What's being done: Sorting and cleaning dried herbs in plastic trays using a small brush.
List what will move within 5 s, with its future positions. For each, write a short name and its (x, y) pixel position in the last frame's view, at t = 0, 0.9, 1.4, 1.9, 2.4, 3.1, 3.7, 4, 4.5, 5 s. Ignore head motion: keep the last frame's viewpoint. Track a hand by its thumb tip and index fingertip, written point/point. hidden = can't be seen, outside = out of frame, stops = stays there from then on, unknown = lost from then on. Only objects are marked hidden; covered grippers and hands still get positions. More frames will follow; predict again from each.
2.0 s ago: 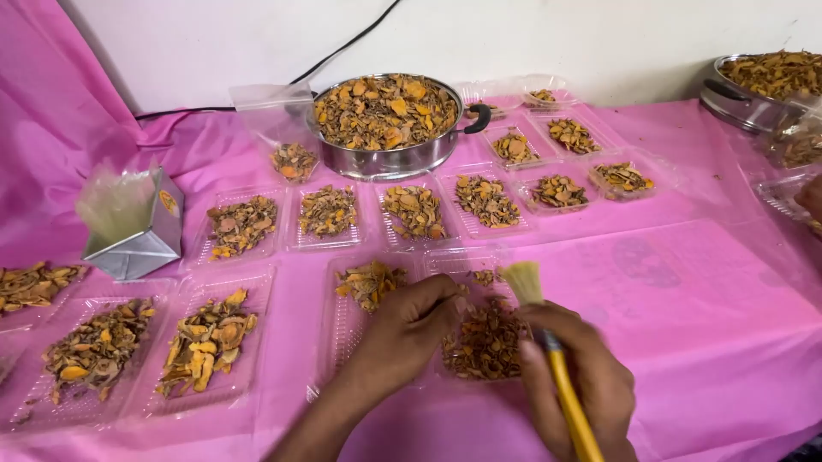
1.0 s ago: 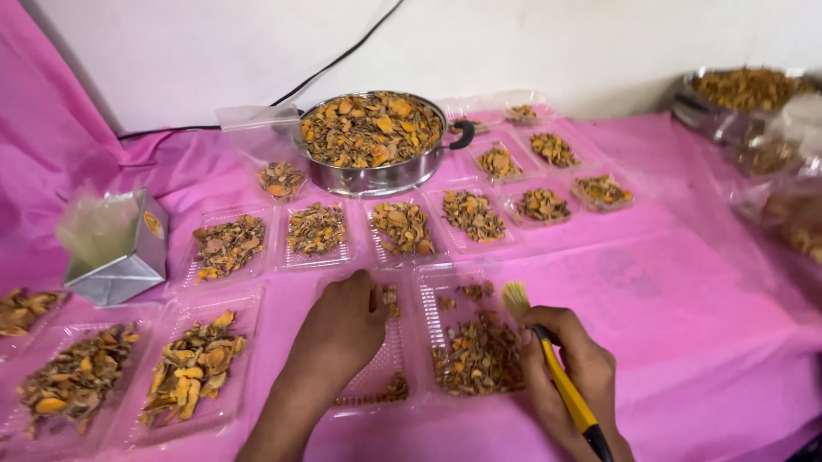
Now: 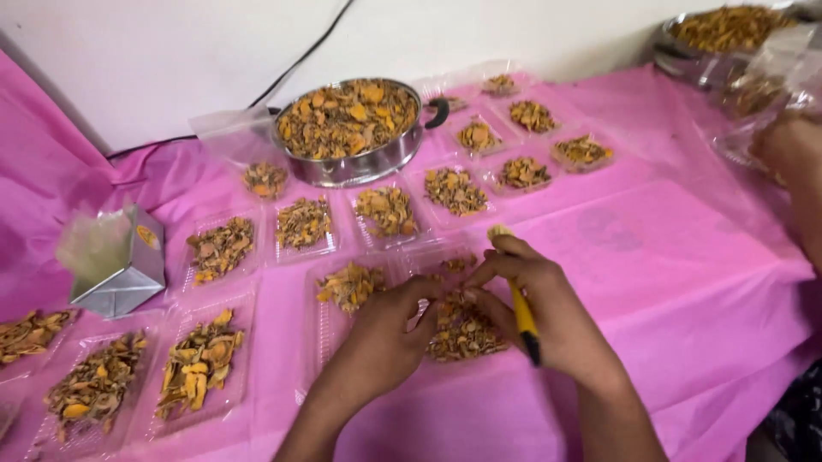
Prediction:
small yellow-handled brush: (518, 295) (519, 348) (536, 333) (528, 337) (493, 323) (482, 330) (484, 334) (495, 297) (341, 273) (483, 310)
dried herb slice: (459, 294) (433, 295) (435, 280) (429, 286) (438, 297) (438, 299) (437, 294) hidden hidden hidden
left hand: (438, 309)/(455, 292) (434, 305)/(434, 314) (427, 299)/(432, 298) (420, 296)/(436, 291) (433, 307)/(439, 317) (437, 308)/(441, 306) (431, 299)/(438, 293) (422, 311)/(415, 315) (417, 305)/(412, 265) (434, 311)/(416, 320)
right hand: (479, 296)/(463, 292) (479, 319)/(472, 287) (492, 294)/(481, 288) (487, 299)/(476, 309) (455, 303)/(443, 300) (449, 301)/(443, 295) (446, 309)/(441, 297) (461, 270)/(451, 265) (340, 281)/(294, 247) (428, 304)/(425, 310)

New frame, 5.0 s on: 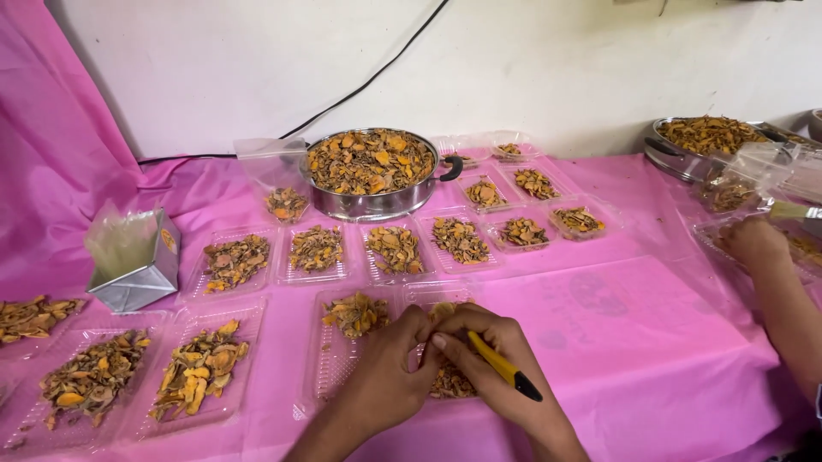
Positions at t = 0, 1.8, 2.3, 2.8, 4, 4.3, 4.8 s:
small yellow-handled brush: (485, 350) (491, 451) hidden hidden (488, 336) (495, 336) (481, 353)
left hand: (437, 347)/(420, 353) (359, 327)/(376, 325) (365, 295)/(354, 293) (368, 289)/(364, 294) (428, 350)/(419, 357) stops
right hand: (435, 338)/(432, 343) (443, 328)/(435, 328) (722, 229)/(720, 227) (685, 225)/(693, 189) (461, 342)/(447, 347) (458, 344)/(447, 346) (456, 358)/(445, 355)

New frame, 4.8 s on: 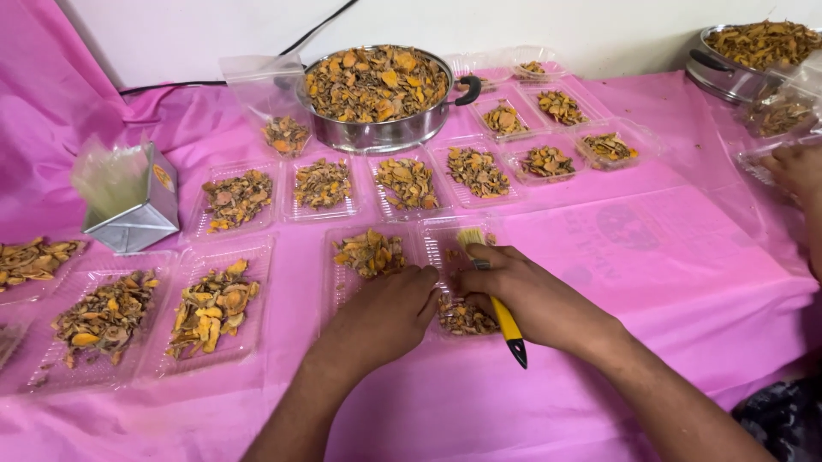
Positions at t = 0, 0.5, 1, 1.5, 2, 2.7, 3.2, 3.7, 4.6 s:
small yellow-handled brush: (496, 299) (531, 286) (528, 292) (530, 321) (522, 330) (551, 320) (525, 347) (501, 307) (511, 313)
dried herb slice: hidden hidden (466, 286) (461, 290) (461, 299) (455, 276) (448, 255) (458, 276) (455, 278)
left hand: (437, 296)/(430, 299) (464, 297)/(460, 291) (463, 298)/(456, 302) (455, 290)/(460, 304) (447, 305)/(446, 312) (446, 287)/(438, 298) (450, 281)/(446, 291) (453, 282)/(447, 297) (449, 280)/(471, 267)
right hand: (469, 304)/(456, 301) (479, 287)/(481, 299) (471, 294)/(471, 280) (481, 302)/(471, 297) (483, 308)/(473, 304) (518, 287)/(511, 281) (502, 317)/(494, 299) (469, 281)/(457, 261) (475, 300)/(477, 284)

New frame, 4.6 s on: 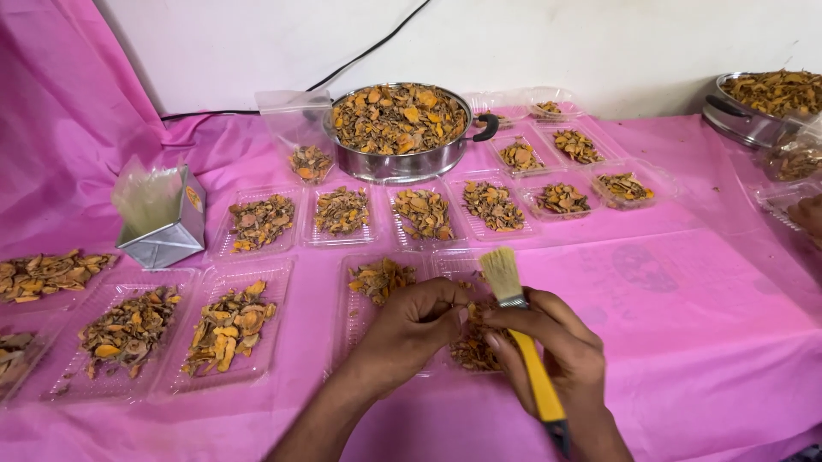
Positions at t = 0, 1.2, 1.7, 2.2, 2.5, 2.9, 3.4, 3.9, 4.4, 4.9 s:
small yellow-handled brush: (527, 349) (539, 298) (520, 300) (545, 315) (544, 313) (536, 308) (530, 325) (514, 384) (516, 392) (509, 328)
orange dried herb slice: hidden hidden hidden (484, 312) (480, 316) (481, 310) (473, 319) (451, 282) (451, 284) (462, 308)
left hand: (465, 312)/(487, 300) (398, 276)/(393, 296) (424, 289)/(423, 296) (472, 312)/(492, 304) (466, 306)/(462, 324) (465, 313)/(460, 331) (461, 333)/(454, 332) (452, 316)/(436, 319) (447, 314)/(433, 317) (453, 324)/(445, 325)
right hand: (491, 333)/(493, 318) (534, 315)/(494, 301) (489, 324)/(491, 324) (504, 323)/(495, 306) (489, 327)/(497, 303) (481, 321)/(487, 300) (481, 321)/(478, 291) (498, 356)/(493, 336) (502, 359)/(493, 338) (475, 319)/(470, 301)

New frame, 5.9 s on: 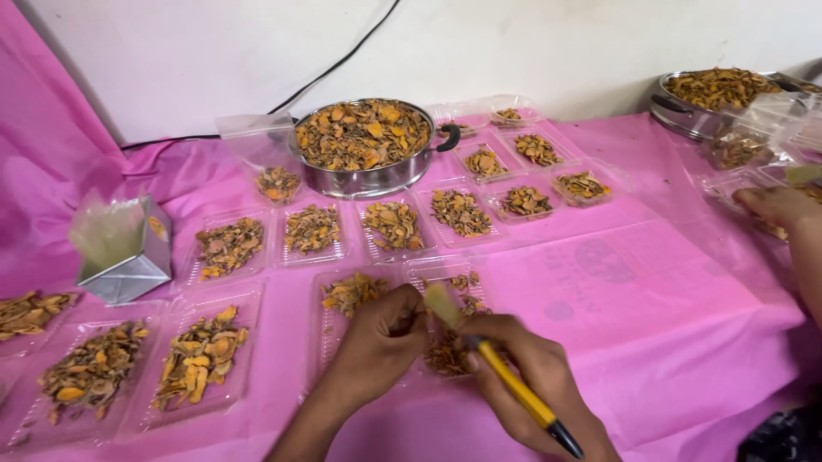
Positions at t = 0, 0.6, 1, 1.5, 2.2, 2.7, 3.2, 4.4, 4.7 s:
small yellow-handled brush: (500, 368) (557, 318) hidden hidden (503, 294) (506, 288) (510, 286) (504, 291) (495, 316)
left hand: (420, 324)/(414, 333) (375, 299)/(371, 314) (376, 278)/(371, 298) (372, 277)/(369, 298) (402, 301)/(394, 318) (408, 302)/(397, 316) (420, 304)/(416, 314) (441, 315)/(441, 312) (434, 323)/(422, 336)
right hand: (481, 355)/(472, 326) (527, 308)/(510, 306) (731, 180)/(740, 178) (751, 195)/(737, 191) (487, 323)/(451, 311) (495, 312)/(479, 306) (478, 297)/(471, 301) (488, 305)/(464, 297) (471, 335)/(455, 338)

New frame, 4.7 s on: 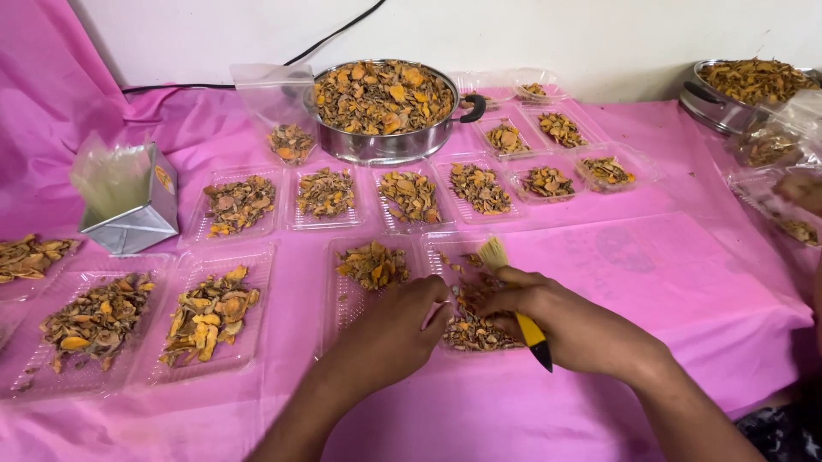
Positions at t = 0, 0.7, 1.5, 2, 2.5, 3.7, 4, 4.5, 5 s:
small yellow-handled brush: (518, 305) (508, 262) (517, 267) (512, 285) (505, 290) (484, 288) (489, 291) (497, 297) (529, 344)
dried herb slice: hidden hidden hidden (461, 282) (449, 287) (440, 271) (447, 278) (453, 295) (434, 265)
left hand: (450, 307)/(436, 319) (452, 305)/(436, 315) (451, 291)/(455, 293) (451, 288)/(458, 291) (439, 302)/(435, 304) (425, 290)/(434, 295) (435, 289)/(436, 303) (439, 312)/(437, 312) (422, 284)/(423, 287)
right hand: (490, 324)/(471, 325) (482, 289)/(467, 281) (481, 292)/(470, 281) (465, 291)/(462, 295) (479, 278)/(464, 259) (471, 295)/(452, 276) (460, 300)/(455, 283) (478, 298)/(470, 291) (510, 332)/(507, 304)

